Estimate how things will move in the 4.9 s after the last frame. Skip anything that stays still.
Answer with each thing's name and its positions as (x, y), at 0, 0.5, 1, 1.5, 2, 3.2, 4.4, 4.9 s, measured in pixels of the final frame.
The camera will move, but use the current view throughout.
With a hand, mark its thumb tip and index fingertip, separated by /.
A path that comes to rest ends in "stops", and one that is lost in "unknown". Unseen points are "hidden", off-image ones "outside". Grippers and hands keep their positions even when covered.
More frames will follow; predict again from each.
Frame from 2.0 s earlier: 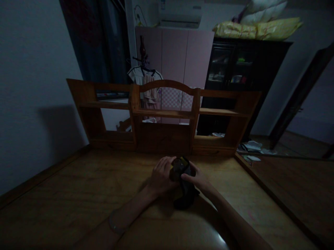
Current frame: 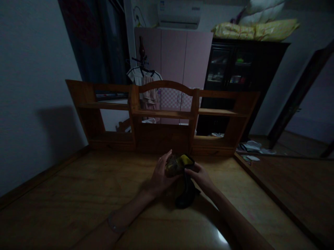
small clear glass jar: (173, 166) (173, 165) (174, 167) (178, 174) (180, 173) (173, 168) (176, 170) (176, 170)
left hand: (180, 174)/(172, 153) (180, 174)/(171, 153) (182, 178)/(172, 155) (183, 183)/(181, 161) (183, 184)/(181, 162) (177, 172)/(172, 154) (181, 178)/(175, 158) (181, 178)/(176, 158)
right hand: (186, 170)/(184, 163) (188, 168)/(185, 164) (188, 167)/(184, 164) (187, 169)/(182, 165) (186, 170)/(182, 164) (183, 174)/(181, 170) (185, 171)/(182, 166) (184, 171)/(181, 165)

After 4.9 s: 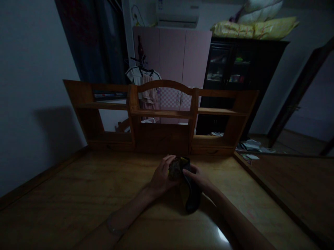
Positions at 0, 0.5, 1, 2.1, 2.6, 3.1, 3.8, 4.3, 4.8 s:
left hand: (180, 178)/(176, 158) (183, 185)/(177, 159) (182, 183)/(178, 159) (183, 183)/(180, 162) (184, 184)/(181, 162) (184, 185)/(182, 162) (184, 185)/(181, 161) (183, 182)/(179, 160) (184, 187)/(181, 162)
right hand: (184, 171)/(181, 165) (183, 174)/(179, 166) (186, 167)/(183, 168) (189, 164)/(182, 163) unknown

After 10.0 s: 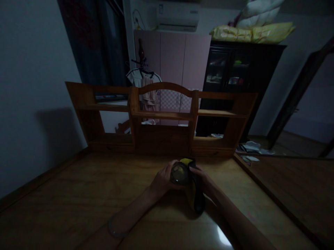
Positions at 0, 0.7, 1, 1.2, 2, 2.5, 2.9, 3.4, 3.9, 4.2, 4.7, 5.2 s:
small clear glass jar: (179, 174) (178, 173) (178, 173) (178, 173) (176, 171) (176, 171) (176, 171) (176, 171) (175, 169) stops
left hand: (184, 188)/(178, 162) (181, 185)/(177, 160) (181, 186)/(177, 160) (181, 185)/(177, 160) (179, 183)/(176, 159) (179, 182)/(176, 159) (179, 182)/(176, 160) (179, 182)/(176, 160) (178, 178)/(174, 158) stops
right hand: (190, 169)/(185, 164) (188, 169)/(185, 167) (187, 171)/(183, 168) (186, 172)/(183, 168) (187, 169)/(183, 168) (187, 168)/(184, 168) (187, 168)/(185, 168) (187, 168)/(185, 168) (184, 170)/(182, 168) (185, 170)/(182, 170) (184, 170)/(183, 167) (183, 172)/(181, 167)

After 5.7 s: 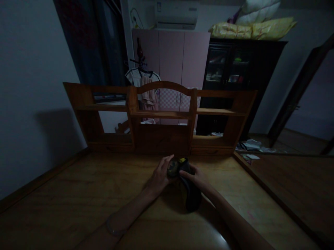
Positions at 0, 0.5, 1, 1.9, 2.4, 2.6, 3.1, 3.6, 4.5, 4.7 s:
right hand: (182, 172)/(180, 165) (182, 171)/(180, 165) (183, 170)/(181, 166) (184, 171)/(181, 165) (183, 172)/(181, 165) (184, 172)/(181, 165) (183, 171)/(181, 167) (184, 170)/(182, 167) (187, 167)/(184, 166) unknown

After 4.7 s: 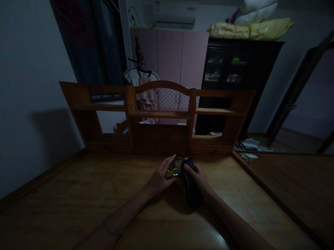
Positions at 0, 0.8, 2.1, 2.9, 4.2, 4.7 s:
left hand: (178, 178)/(176, 156) (177, 176)/(175, 156) (177, 174)/(175, 156) (176, 173)/(175, 156) (176, 172)/(175, 156) (175, 171)/(175, 156)

